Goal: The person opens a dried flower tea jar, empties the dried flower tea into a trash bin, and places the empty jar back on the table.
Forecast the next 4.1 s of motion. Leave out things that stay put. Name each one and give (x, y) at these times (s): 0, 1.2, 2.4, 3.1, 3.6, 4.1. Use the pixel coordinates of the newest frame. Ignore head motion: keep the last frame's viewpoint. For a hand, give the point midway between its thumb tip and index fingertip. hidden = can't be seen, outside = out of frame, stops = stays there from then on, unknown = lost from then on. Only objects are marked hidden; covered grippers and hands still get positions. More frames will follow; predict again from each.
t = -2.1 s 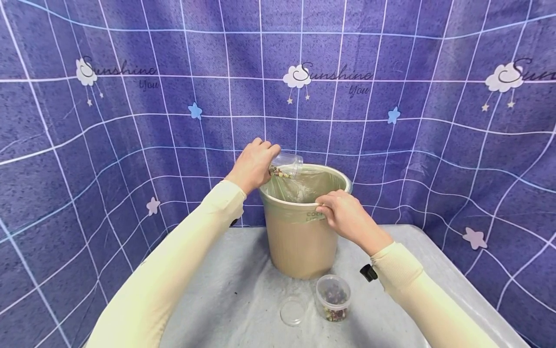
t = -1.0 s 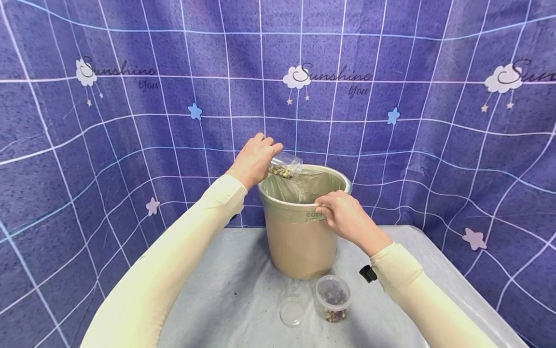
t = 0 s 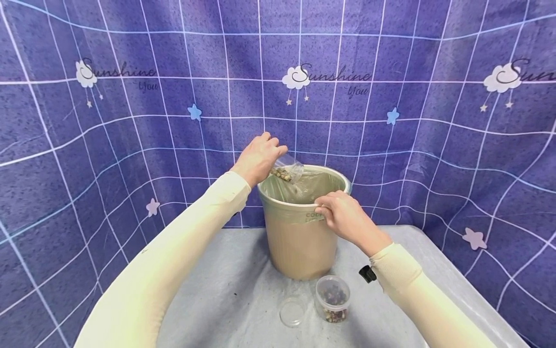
tall clear plastic jar: (285, 167) (287, 167) (288, 171) (288, 161) (282, 153) (275, 152)
left hand: (271, 155) (277, 157) (281, 161) (272, 152) (262, 155) (262, 164)

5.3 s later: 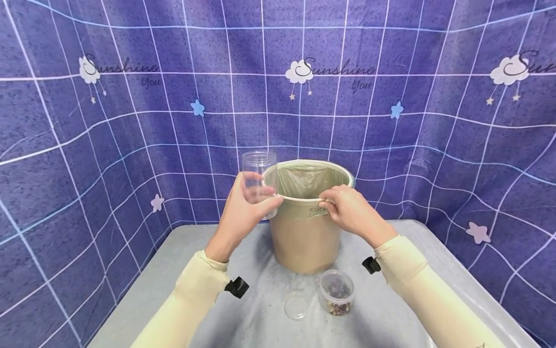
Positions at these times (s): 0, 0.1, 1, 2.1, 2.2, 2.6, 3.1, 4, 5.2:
tall clear plastic jar: (261, 183) (259, 188) (253, 232) (261, 264) (261, 266) (260, 273) (260, 278) (260, 284) (259, 288)
left hand: (266, 189) (265, 194) (258, 238) (263, 269) (263, 271) (262, 278) (262, 285) (261, 291) (261, 294)
right hand: (314, 205) (315, 205) (315, 203) (318, 198) (320, 197) (334, 197) (344, 202) (357, 213) (372, 227)

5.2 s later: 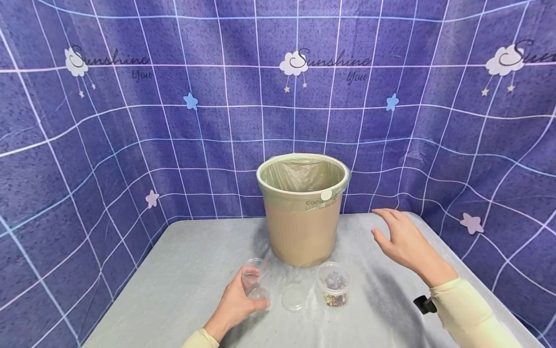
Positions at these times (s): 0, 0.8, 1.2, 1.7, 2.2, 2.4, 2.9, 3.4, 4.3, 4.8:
left hand: (258, 288) (249, 277) (243, 266) (243, 260) (249, 255) (252, 253) (263, 253) (273, 260) (287, 268) (297, 271)
right hand: (367, 220) (368, 225) (367, 231) (367, 240) (366, 244) (365, 245) stops

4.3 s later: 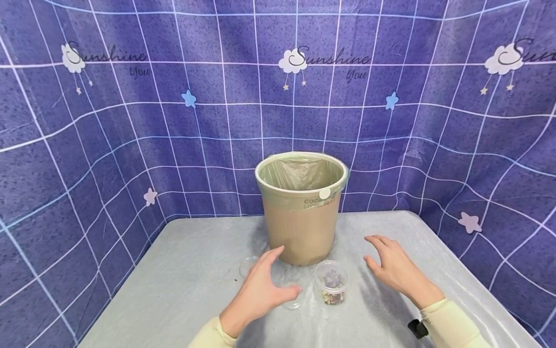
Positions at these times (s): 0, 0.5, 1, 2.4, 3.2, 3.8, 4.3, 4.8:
left hand: (285, 267) (295, 270) (304, 279) (318, 281) (325, 284) stops

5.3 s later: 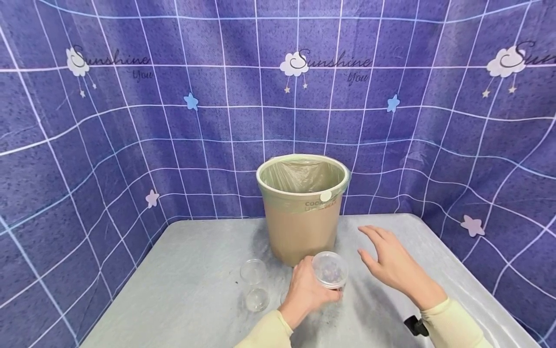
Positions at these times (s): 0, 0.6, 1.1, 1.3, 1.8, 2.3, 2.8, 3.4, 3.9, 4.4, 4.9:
lidded clear jar of dried flower tea: (328, 275) (321, 261) (315, 252) (315, 249) (311, 248) (311, 246) (312, 249) stops
left hand: (324, 278) (316, 264) (308, 254) (307, 252) (306, 251) (306, 248) (308, 252) stops
right hand: (354, 239) (349, 233) (339, 229) (335, 227) (322, 226) (313, 226) (309, 234) stops

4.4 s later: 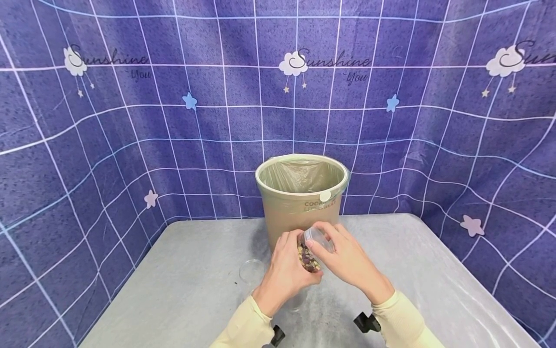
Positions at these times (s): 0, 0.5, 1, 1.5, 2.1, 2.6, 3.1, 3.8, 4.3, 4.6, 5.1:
right hand: (305, 235) (304, 236) (302, 237) (302, 239) (303, 240) (304, 241) (305, 243) (307, 244) stops

